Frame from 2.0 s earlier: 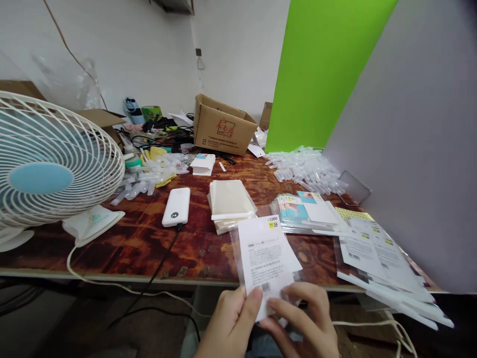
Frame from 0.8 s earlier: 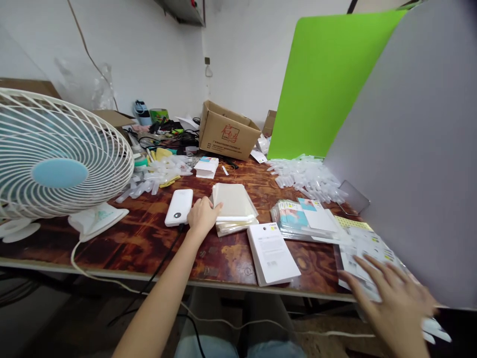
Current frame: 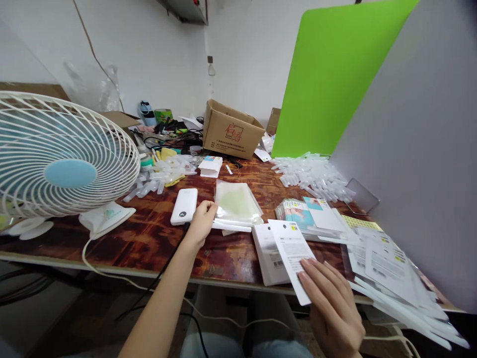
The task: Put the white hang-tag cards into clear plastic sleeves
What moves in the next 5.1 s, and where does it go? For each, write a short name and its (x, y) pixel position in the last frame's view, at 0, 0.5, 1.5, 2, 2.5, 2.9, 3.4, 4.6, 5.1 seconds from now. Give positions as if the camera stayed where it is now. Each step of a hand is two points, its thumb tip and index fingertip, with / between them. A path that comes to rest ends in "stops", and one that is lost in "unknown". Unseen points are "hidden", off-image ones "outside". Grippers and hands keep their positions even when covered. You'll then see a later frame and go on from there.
white hang-tag card: (297, 259) (252, 257) (273, 249) (312, 260) (412, 272) stops
clear plastic sleeve: (237, 203) (230, 203) (271, 245) (310, 262) (410, 275) stops
white hang-tag card: (270, 252) (270, 252) (270, 252) (270, 252) (270, 252) (280, 251) (287, 260) (318, 281) hidden
clear plastic sleeve: hidden hidden (236, 202) (236, 202) (236, 202) (237, 205) (235, 209) (229, 207) (249, 209)
left hand: (218, 203)/(218, 210) (218, 206)/(219, 214) (243, 275)/(254, 257) (310, 308)/(320, 266) (222, 213)/(214, 215) (214, 210)/(212, 216) (213, 204)/(213, 213) (221, 206)/(226, 198) (244, 216)/(253, 213)
right hand: (312, 292)/(296, 278) (272, 285)/(255, 275) (271, 293)/(277, 271) (326, 308)/(315, 284) unknown

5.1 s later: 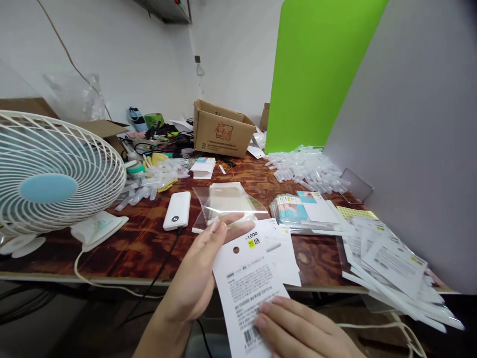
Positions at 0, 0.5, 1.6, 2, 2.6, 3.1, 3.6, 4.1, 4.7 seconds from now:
white hang-tag card: hidden hidden (244, 254) (263, 242) (384, 253) stops
clear plastic sleeve: (230, 211) (224, 220) (240, 248) (264, 247) (384, 256) stops
white hang-tag card: (284, 255) (284, 255) (284, 255) (284, 255) (284, 255) (278, 254) (255, 299) (266, 272) (273, 252)
clear plastic sleeve: hidden hidden (216, 211) (216, 211) (221, 211) (214, 210) (211, 215) (252, 257) (273, 257)
left hand: (226, 218)/(238, 213) (206, 213)/(230, 212) (238, 272)/(249, 249) (266, 286)/(283, 273) (211, 219)/(201, 215) (211, 209)/(210, 219) (200, 216)/(211, 207) (218, 235)/(234, 226) (262, 290)/(277, 279)

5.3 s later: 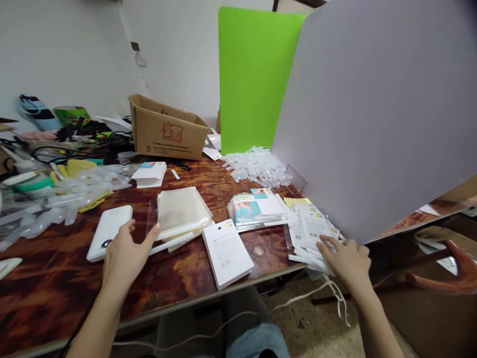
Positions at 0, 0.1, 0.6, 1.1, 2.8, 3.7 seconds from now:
white hang-tag card: (228, 252) (228, 252) (225, 261) (206, 305) (317, 238) (317, 238)
clear plastic sleeve: (171, 219) (172, 218) (139, 222) (197, 252) (317, 241) (317, 241)
white hang-tag card: hidden hidden hidden (212, 256) (212, 256) (214, 268)
clear plastic sleeve: hidden hidden hidden (169, 211) (182, 210) (167, 202)
left hand: (157, 223)/(137, 220) (163, 226)/(145, 227) (138, 223)/(130, 231) (177, 240)/(192, 234) (168, 221)/(158, 224) (158, 215)/(156, 227)
right hand: (317, 239)/(321, 238) (309, 239)/(314, 232) (251, 294)/(235, 287) (238, 337)/(219, 349) (317, 257)/(321, 243) (237, 290)/(224, 289)

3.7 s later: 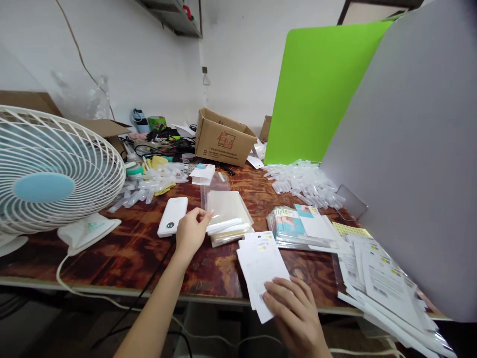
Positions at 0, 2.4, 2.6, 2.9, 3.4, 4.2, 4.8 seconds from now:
white hang-tag card: (268, 277) (396, 291) stops
clear plastic sleeve: (221, 202) (396, 295) stops
white hang-tag card: (248, 271) (248, 271) (248, 271) (266, 282) (267, 271) (263, 267) (293, 265)
clear plastic sleeve: hidden (222, 211) (218, 212) (215, 212) (213, 213) (261, 261) (292, 276)
left hand: (212, 211)/(208, 221) (212, 214)/(203, 213) (212, 217)/(203, 222) (210, 217)/(201, 223) (206, 216)/(208, 221) (243, 274)/(247, 259) (287, 333)/(291, 300)

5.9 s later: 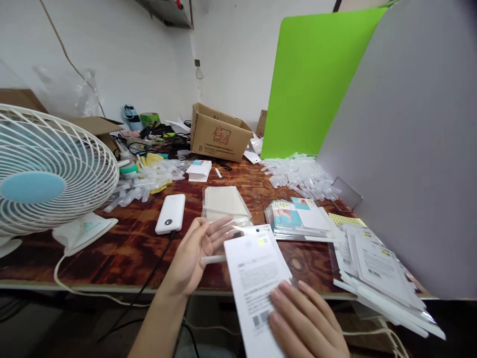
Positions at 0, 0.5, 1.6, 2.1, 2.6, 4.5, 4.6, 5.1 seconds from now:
white hang-tag card: (257, 294) (250, 296) (305, 291) (376, 262) (368, 269) stops
clear plastic sleeve: (227, 234) (241, 251) (308, 286) (376, 266) (366, 273) stops
white hang-tag card: hidden hidden (265, 255) (265, 255) (265, 255) (256, 310) (257, 292) (267, 266)
clear plastic sleeve: hidden hidden (225, 207) (226, 207) (224, 206) (237, 253) (250, 268) (269, 278)
left hand: (208, 219)/(205, 228) (222, 237)/(232, 224) (283, 307)/(299, 295) (218, 211)/(214, 205) (207, 208)/(203, 210) (220, 239)/(224, 227) (229, 247)/(234, 234) (253, 293)/(254, 268)
right hand: (287, 336)/(271, 318) (273, 342)/(255, 322) (300, 341)/(307, 287) (384, 285)/(383, 274) (333, 277)/(339, 252) outside (281, 356)/(259, 333) (280, 314)/(295, 283)

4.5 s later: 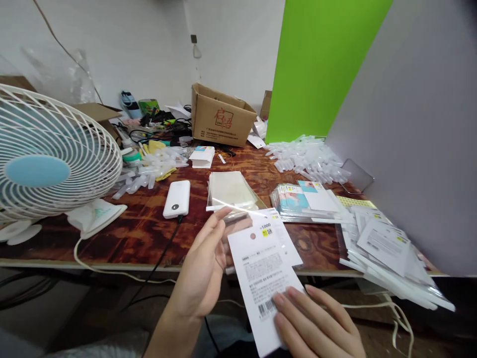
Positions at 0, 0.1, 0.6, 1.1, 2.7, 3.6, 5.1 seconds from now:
white hang-tag card: (267, 283) (267, 267) (277, 244) (384, 237) (387, 237) (387, 237) hidden
clear plastic sleeve: (246, 231) (260, 244) (279, 254) (384, 241) (387, 240) (387, 240) hidden
white hang-tag card: (287, 242) (287, 242) (287, 242) (287, 242) (262, 282) (270, 268) (383, 238)
clear plastic sleeve: (229, 191) (229, 191) (229, 191) (230, 190) (241, 214) (252, 231) (383, 242)
left hand: (228, 220)/(232, 208) (237, 226)/(241, 214) (263, 269)/(262, 247) (217, 194)/(209, 194) (221, 212)/(231, 203) (232, 225)/(237, 210) (217, 202)/(208, 199)
right hand: (289, 341)/(271, 326) (291, 324)/(269, 304) (289, 288)/(304, 260) (400, 255)/(398, 254) (287, 335)/(268, 322) (292, 321)/(270, 301) (374, 255)/(373, 244)

